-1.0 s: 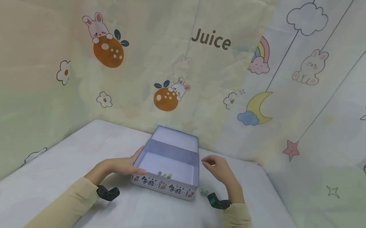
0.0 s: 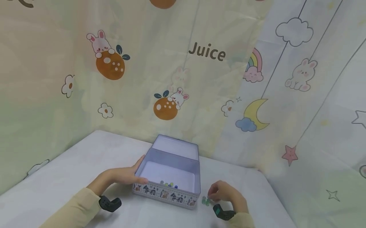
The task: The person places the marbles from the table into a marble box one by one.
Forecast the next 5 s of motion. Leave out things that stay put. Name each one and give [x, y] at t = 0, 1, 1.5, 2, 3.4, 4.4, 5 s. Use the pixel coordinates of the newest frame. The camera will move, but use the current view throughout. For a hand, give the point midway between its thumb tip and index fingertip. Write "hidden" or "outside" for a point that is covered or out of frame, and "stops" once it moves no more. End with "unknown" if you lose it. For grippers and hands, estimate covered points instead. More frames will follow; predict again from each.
green glass marble: [209, 201] [210, 201] [210, 202] [208, 201] [208, 189] [209, 184] [196, 167]
right hand: [212, 199] [213, 202] [212, 204] [211, 203] [210, 194] [211, 187] [197, 171]

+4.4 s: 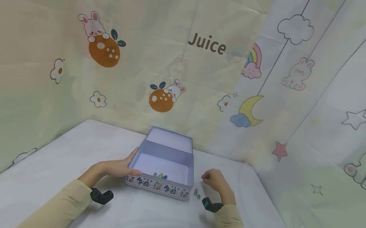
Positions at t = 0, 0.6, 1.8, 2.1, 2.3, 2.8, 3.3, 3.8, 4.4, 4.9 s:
green glass marble: [202, 178] [191, 161] [167, 170] stops
green glass marble: [198, 197] [198, 197] [198, 197] [198, 197] [198, 197] [198, 197] [200, 192] [201, 188] [199, 181] [200, 174]
right hand: [204, 181] [192, 165] [169, 172] [177, 162] [192, 165] [199, 187] [201, 193] [202, 191] [201, 184] [201, 177]

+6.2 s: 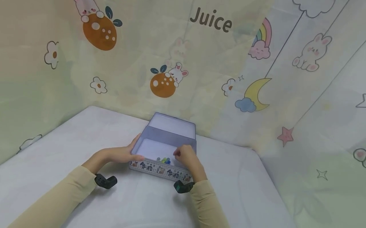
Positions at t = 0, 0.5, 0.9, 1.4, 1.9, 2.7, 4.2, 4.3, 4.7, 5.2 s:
green glass marble: [174, 155] [173, 160] [173, 161] stops
green glass marble: [198, 178] [198, 178] [198, 178] [198, 178] [198, 178] [198, 177] hidden [204, 178] [204, 168] [202, 163]
right hand: [176, 158] [174, 162] [174, 163] [181, 154] [203, 169] [199, 178] unknown

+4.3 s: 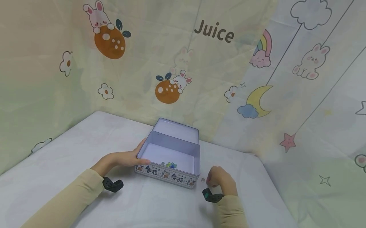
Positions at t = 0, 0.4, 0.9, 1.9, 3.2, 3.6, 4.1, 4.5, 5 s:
green glass marble: [208, 182] [207, 172] [206, 168] [202, 148] [175, 154] [174, 156] [173, 159] [173, 161] [172, 163]
right hand: [209, 186] [209, 176] [207, 170] [203, 151] [175, 156] [175, 159] [175, 162] [173, 164] [173, 166]

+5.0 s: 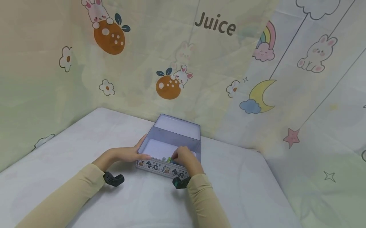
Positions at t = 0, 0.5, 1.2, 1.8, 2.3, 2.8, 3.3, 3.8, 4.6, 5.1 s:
clear glass marble: hidden hidden [204, 175] [204, 175] [204, 175] [204, 175] [202, 173] [202, 171] [185, 141] [178, 152]
right hand: [173, 161] [177, 152] [208, 154] [202, 166] [201, 168] [201, 170] [204, 177] [204, 175] [185, 142] [179, 154]

